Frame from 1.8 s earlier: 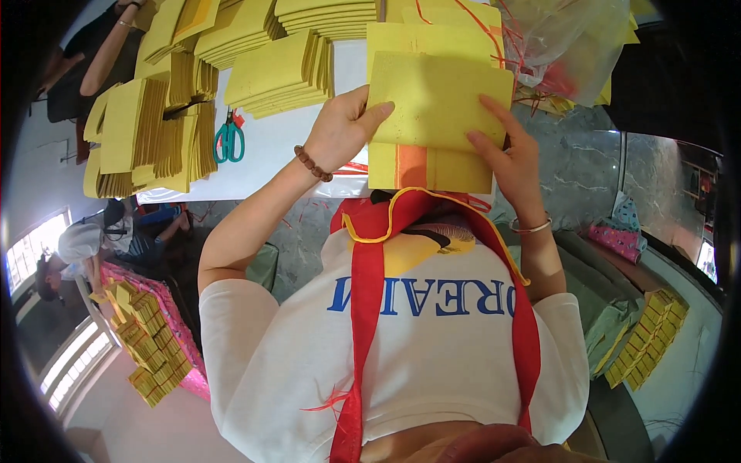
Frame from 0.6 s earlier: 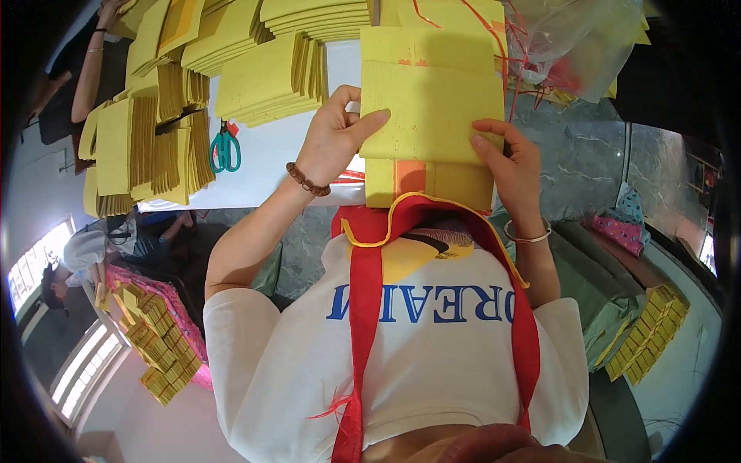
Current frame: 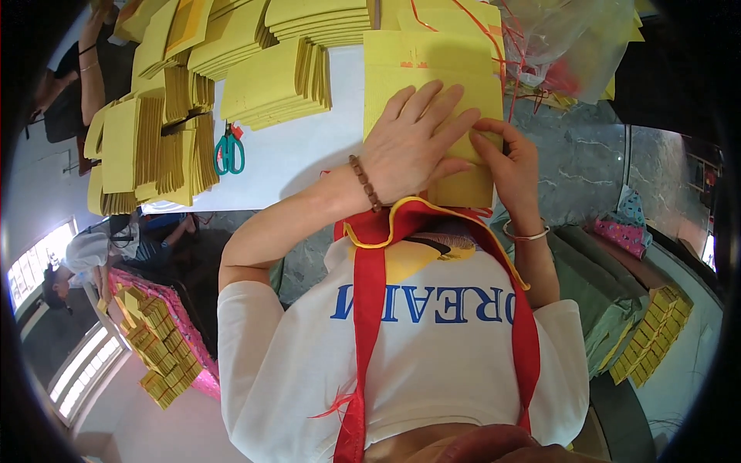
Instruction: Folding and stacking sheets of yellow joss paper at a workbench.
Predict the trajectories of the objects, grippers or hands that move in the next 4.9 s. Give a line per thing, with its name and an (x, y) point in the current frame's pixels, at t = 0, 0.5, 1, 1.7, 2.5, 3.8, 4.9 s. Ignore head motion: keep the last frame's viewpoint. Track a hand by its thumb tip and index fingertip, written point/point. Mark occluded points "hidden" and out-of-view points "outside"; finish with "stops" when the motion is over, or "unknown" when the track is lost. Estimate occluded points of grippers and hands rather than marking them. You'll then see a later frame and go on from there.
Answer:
yellow joss paper sheet: (433, 116) (433, 119) (431, 122) (265, 74) (276, 79) (259, 75) (259, 75)
left hand: (460, 163)/(476, 112) (454, 163)/(463, 114) (441, 148)/(456, 114) (243, 95)/(258, 66) (271, 111)/(286, 75) (406, 190)/(403, 178) (392, 177)/(407, 147)
right hand: (476, 136)/(473, 126) (456, 184)/(456, 151) (488, 168)/(473, 144) (495, 168)/(482, 134) (489, 161)/(473, 141) (491, 151)/(469, 141) (475, 153)/(477, 137)

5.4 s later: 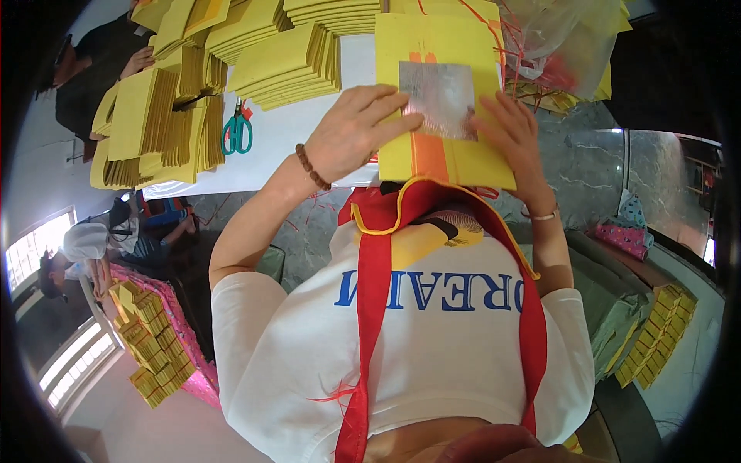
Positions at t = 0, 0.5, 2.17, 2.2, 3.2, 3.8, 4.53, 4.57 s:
yellow joss paper sheet: (440, 104) (460, 97) (444, 89) (445, 90) (447, 95) (430, 58) (293, 57) (292, 58)
left hand: (387, 134)/(414, 112) (396, 111)/(391, 105) (418, 90)/(415, 46) (431, 97)/(439, 51) (454, 140)/(475, 100) (409, 80)/(426, 58) (289, 82)/(298, 58) (288, 81)/(297, 59)
right hand: (478, 151)/(475, 118) (484, 144)/(483, 123) (482, 107)/(484, 89) (482, 107)/(483, 89) (461, 161)/(475, 112) (508, 110)/(532, 66) (302, 63)/(337, 41) (296, 64)/(331, 41)

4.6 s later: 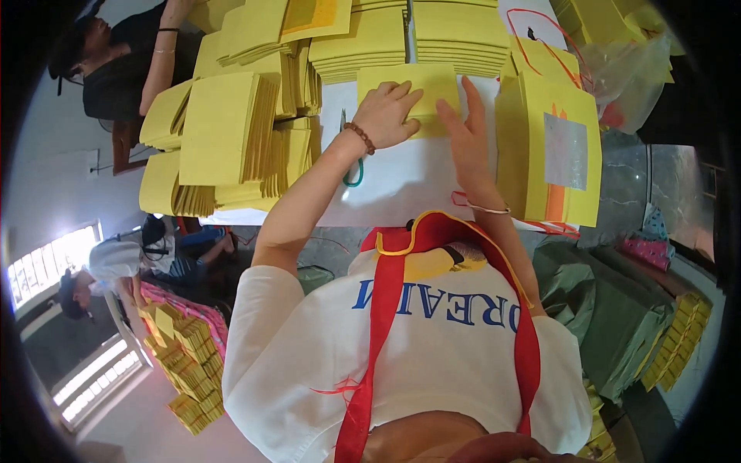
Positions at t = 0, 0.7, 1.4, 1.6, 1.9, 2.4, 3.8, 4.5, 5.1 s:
stack of folded yellow joss paper: (410, 103) (411, 102) (421, 131) (431, 131) (434, 126) (436, 122) (432, 128) (431, 116) (434, 117)
left hand: (406, 114)/(416, 91) (382, 104)/(373, 101) (389, 137)/(385, 104) (396, 142)/(388, 90) (403, 149)/(399, 89) (382, 122)/(376, 76) (418, 166)/(374, 87) (421, 158)/(402, 96) (401, 116)/(372, 52)
right hand: (442, 106)/(464, 84) (449, 96)/(454, 89) (454, 153)/(479, 112) (447, 168)/(477, 117) (439, 173)/(472, 125) (459, 150)/(461, 128) (423, 178)/(449, 120) (419, 149)/(435, 116) (425, 150)/(453, 107)

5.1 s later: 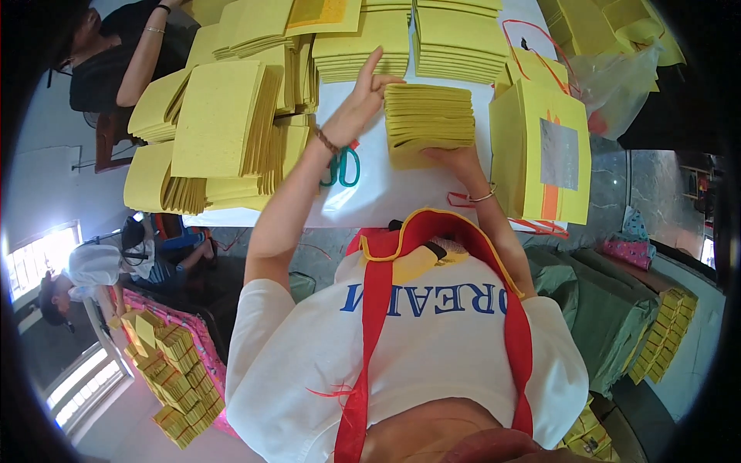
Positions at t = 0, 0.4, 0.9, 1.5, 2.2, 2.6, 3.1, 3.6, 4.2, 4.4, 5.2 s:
stack of folded yellow joss paper: (430, 122) (431, 126) (418, 129) (426, 129) (430, 134) (430, 134) (442, 140) (442, 121) (429, 117) stops
left hand: (406, 116)/(378, 53) (421, 149)/(426, 93) (385, 136)/(381, 88) (388, 156)/(391, 112) (391, 154)/(393, 111) (390, 163)/(397, 111) (426, 168)/(461, 98) (418, 136)/(422, 82) (411, 161)/(404, 107) (409, 154)/(391, 78) (462, 111)/(463, 50)
right hand: (420, 153)/(447, 113) (418, 151)/(446, 105) (498, 171)/(469, 119) (434, 160)/(474, 118) (435, 162)/(461, 133) (437, 162)/(465, 132) (435, 161)/(466, 127) (436, 175)/(472, 124) (424, 159)/(457, 109) stops

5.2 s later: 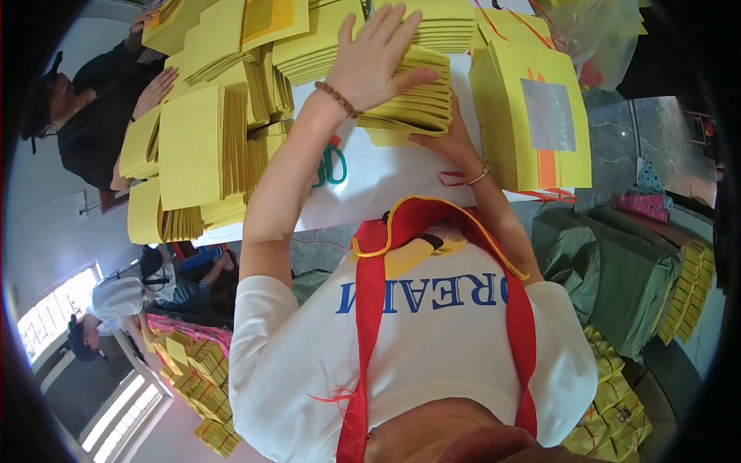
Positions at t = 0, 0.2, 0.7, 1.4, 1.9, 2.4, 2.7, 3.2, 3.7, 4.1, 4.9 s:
stack of folded yellow joss paper: (409, 98) (413, 98) (415, 107) (411, 102) (416, 98) (409, 93) (390, 97) (404, 111) (402, 112) (407, 115) (440, 35)
left hand: (432, 86)/(420, 22) (412, 125)/(419, 48) (402, 130)/(408, 50) (399, 137)/(376, 71) (375, 123)/(345, 65) (387, 134)/(348, 79) (364, 135)/(330, 68) (381, 145)/(356, 78) (379, 137)/(358, 86) (373, 120)/(362, 87) (308, 60)/(352, 29)
right hand: (409, 138)/(438, 83) (408, 138)/(438, 82) (416, 137)/(443, 69) (416, 132)/(444, 71) (445, 101)/(449, 76) (459, 110)/(447, 89) (438, 146)/(452, 88) (418, 140)/(441, 100) (419, 135)/(439, 100) (435, 127)/(451, 96) (516, 47)/(480, 38)

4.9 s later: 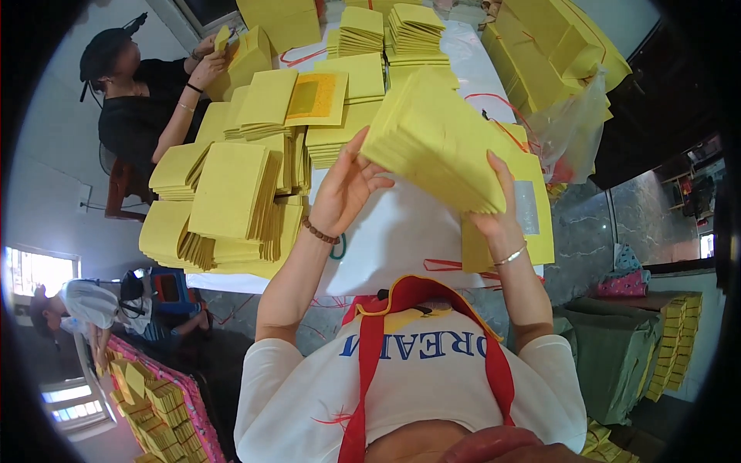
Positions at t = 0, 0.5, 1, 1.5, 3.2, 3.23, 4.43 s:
stack of folded yellow joss paper: (434, 142) (458, 106) (447, 87) (474, 64) (355, 64) stops
left hand: (342, 147)/(374, 130) (427, 119)/(421, 98) (438, 86)/(404, 86) (411, 102)/(392, 89) (339, 54)/(345, 58) stops
right hand: (488, 152)/(464, 145) (503, 119)/(475, 113) (475, 103)/(459, 93) (502, 80)/(485, 78) (357, 70)/(370, 91) (355, 69)/(371, 87) (371, 73)/(367, 91)

